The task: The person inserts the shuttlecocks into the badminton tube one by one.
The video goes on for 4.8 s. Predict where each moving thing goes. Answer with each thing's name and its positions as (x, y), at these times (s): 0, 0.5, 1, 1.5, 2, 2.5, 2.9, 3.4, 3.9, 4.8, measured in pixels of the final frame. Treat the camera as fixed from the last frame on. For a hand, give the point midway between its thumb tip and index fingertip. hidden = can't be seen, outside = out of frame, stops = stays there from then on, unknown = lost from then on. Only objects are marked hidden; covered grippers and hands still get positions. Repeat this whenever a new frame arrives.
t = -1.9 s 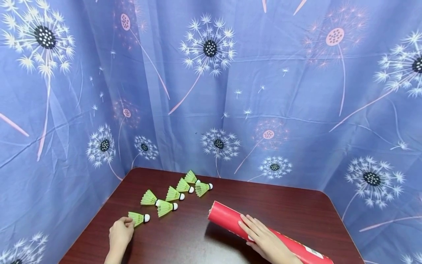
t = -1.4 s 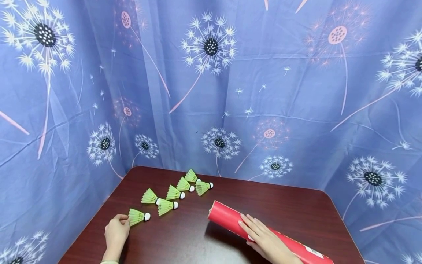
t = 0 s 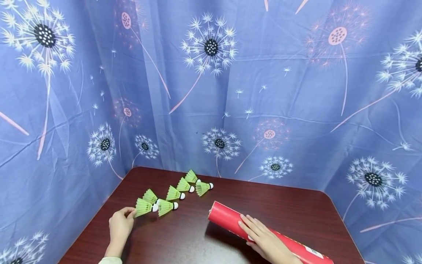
yellow-green shuttlecock: (146, 208) (164, 202) (178, 202) (192, 204) (200, 208) (202, 209) (203, 211) (205, 211) (204, 211) hidden
left hand: (136, 211) (154, 205) (171, 205) (184, 206) (194, 210) (199, 212) (201, 214) (204, 215) (205, 216) (183, 208)

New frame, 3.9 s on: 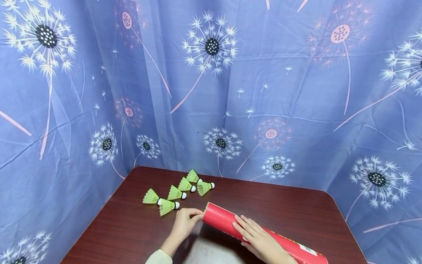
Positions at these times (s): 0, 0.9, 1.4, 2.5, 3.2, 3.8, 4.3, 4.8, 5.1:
yellow-green shuttlecock: (168, 207) (168, 207) (168, 207) (169, 208) (175, 206) (194, 207) (200, 209) stops
left hand: (206, 216) (184, 208) (161, 203) (166, 208) (169, 207) (187, 209) (196, 212) (198, 213) (199, 214)

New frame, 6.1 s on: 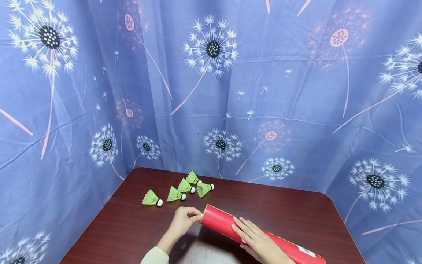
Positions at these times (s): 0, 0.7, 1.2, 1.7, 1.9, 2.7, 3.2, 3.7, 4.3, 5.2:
yellow-green shuttlecock: (152, 199) (152, 199) (152, 199) (152, 199) (152, 199) (154, 199) (156, 202) (153, 202) (166, 200) (191, 207)
left hand: (204, 218) (197, 214) (170, 203) (145, 196) (143, 197) (146, 198) (147, 204) (144, 205) (158, 202) (183, 208)

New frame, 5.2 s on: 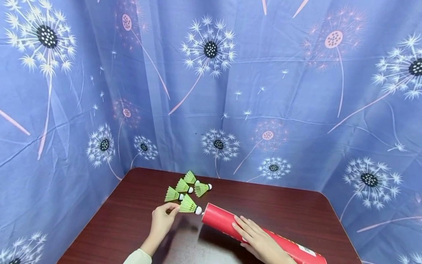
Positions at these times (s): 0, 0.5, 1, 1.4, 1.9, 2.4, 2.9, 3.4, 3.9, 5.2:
yellow-green shuttlecock: (189, 206) (196, 210) (199, 210) (200, 211) (202, 211) (202, 210) (202, 210) hidden hidden hidden
left hand: (181, 208) (190, 213) (195, 215) (199, 216) (201, 216) (202, 216) (200, 213) (203, 215) (200, 211) (169, 196)

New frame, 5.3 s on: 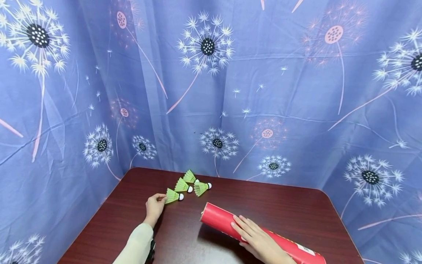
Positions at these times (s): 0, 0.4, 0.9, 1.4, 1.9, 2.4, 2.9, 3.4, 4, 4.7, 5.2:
yellow-green shuttlecock: (173, 196) (173, 198) (175, 198) (184, 201) (192, 207) (197, 210) (198, 210) (200, 211) hidden hidden hidden
left hand: (168, 197) (167, 200) (169, 200) (176, 202) (185, 209) (194, 212) (196, 213) (201, 215) (201, 215) (190, 198) (197, 188)

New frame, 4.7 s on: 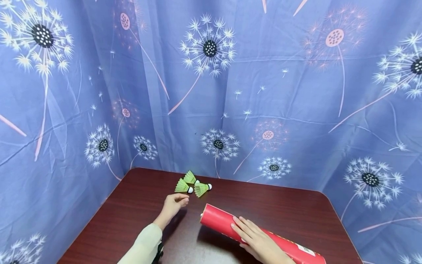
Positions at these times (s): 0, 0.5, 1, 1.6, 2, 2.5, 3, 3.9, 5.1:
yellow-green shuttlecock: (202, 189) (202, 189) (204, 189) (204, 191) (200, 193) (196, 199) (202, 207) (205, 209) hidden
left hand: (190, 198) (198, 189) (202, 191) (199, 192) (195, 195) (188, 202) (197, 211) (202, 214) (198, 207)

